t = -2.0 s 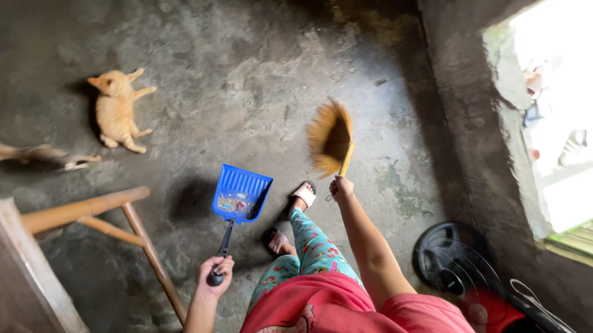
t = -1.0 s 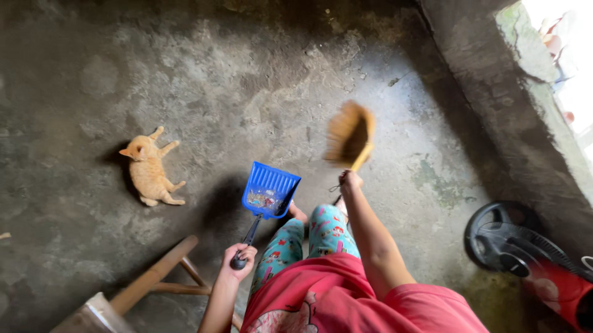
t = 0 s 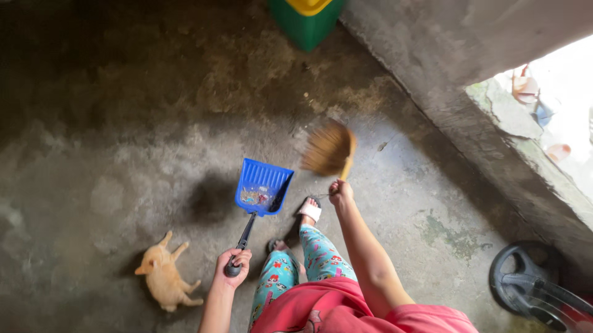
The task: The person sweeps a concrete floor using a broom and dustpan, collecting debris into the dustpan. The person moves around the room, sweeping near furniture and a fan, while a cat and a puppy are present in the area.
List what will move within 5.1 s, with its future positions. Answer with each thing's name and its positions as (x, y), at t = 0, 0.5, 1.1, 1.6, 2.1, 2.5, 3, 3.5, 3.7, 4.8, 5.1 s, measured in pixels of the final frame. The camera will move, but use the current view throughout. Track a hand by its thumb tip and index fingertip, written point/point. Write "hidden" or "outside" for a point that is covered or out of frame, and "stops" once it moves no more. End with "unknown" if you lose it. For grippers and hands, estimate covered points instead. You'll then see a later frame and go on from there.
straw broom with yellow handle: (340, 154) (347, 99) (402, 90) (449, 154) (465, 182) (518, 238) (505, 238) (523, 312) (486, 288) (447, 197) (442, 250)
blue dustpan with long black handle: (262, 191) (283, 122) (318, 93) (361, 105) (408, 142) (444, 174) (469, 192) (471, 191) (466, 191) (458, 171) (469, 191)
left hand: (239, 248)/(242, 249) (247, 165)/(245, 167) (273, 108)/(265, 107) (314, 98)/(309, 95) (363, 127)/(359, 124) (416, 157)/(414, 153) (442, 164)/(441, 163) (454, 163)/(453, 158) (454, 167)/(453, 163) (451, 157)/(450, 153) (455, 177)/(454, 174)
right hand: (335, 174)/(338, 176) (337, 127)/(338, 131) (390, 114)/(389, 116) (399, 160)/(396, 159) (442, 185)/(438, 186) (466, 268)/(463, 266) (466, 256)/(466, 253) outside (443, 271)/(440, 268) (408, 219)/(405, 216) (372, 319)/(368, 309)

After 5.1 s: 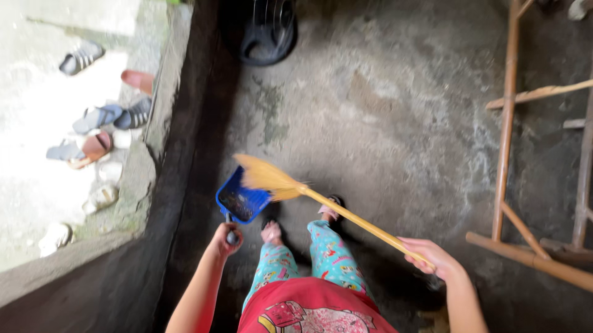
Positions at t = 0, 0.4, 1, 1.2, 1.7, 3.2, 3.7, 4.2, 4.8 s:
straw broom with yellow handle: (306, 191) (432, 132) (477, 23) outside outside outside outside outside outside
blue dustpan with long black handle: (241, 198) (305, 144) (385, 47) (379, 10) outside outside outside outside outside
left hand: (239, 220)/(237, 224) (309, 170)/(305, 175) (407, 75)/(403, 79) (417, 26)/(410, 32) outside outside outside outside outside
right hand: (405, 243)/(396, 238) (446, 176)/(447, 179) (499, 59)/(500, 64) (499, 13)/(500, 16) outside outside outside outside outside

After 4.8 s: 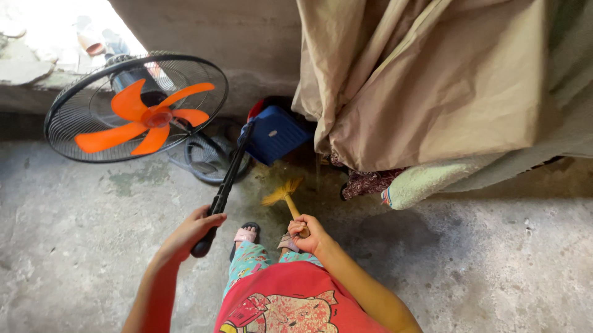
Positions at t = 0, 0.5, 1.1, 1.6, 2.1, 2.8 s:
straw broom with yellow handle: (289, 201) (295, 210) (292, 193) (283, 168) (265, 188) (156, 253)
blue dustpan with long black handle: (271, 137) (267, 180) (274, 184) (266, 180) stops
left hand: (224, 215)/(222, 218) (262, 198)/(258, 202) (277, 171)/(272, 173) (265, 147)/(264, 153) (258, 198)/(260, 192) (155, 273)/(145, 261)
right hand: (296, 218)/(303, 222) (305, 230)/(307, 233) (293, 199)/(291, 202) (284, 187)/(280, 190) (260, 202)/(257, 208) (151, 247)/(149, 254)

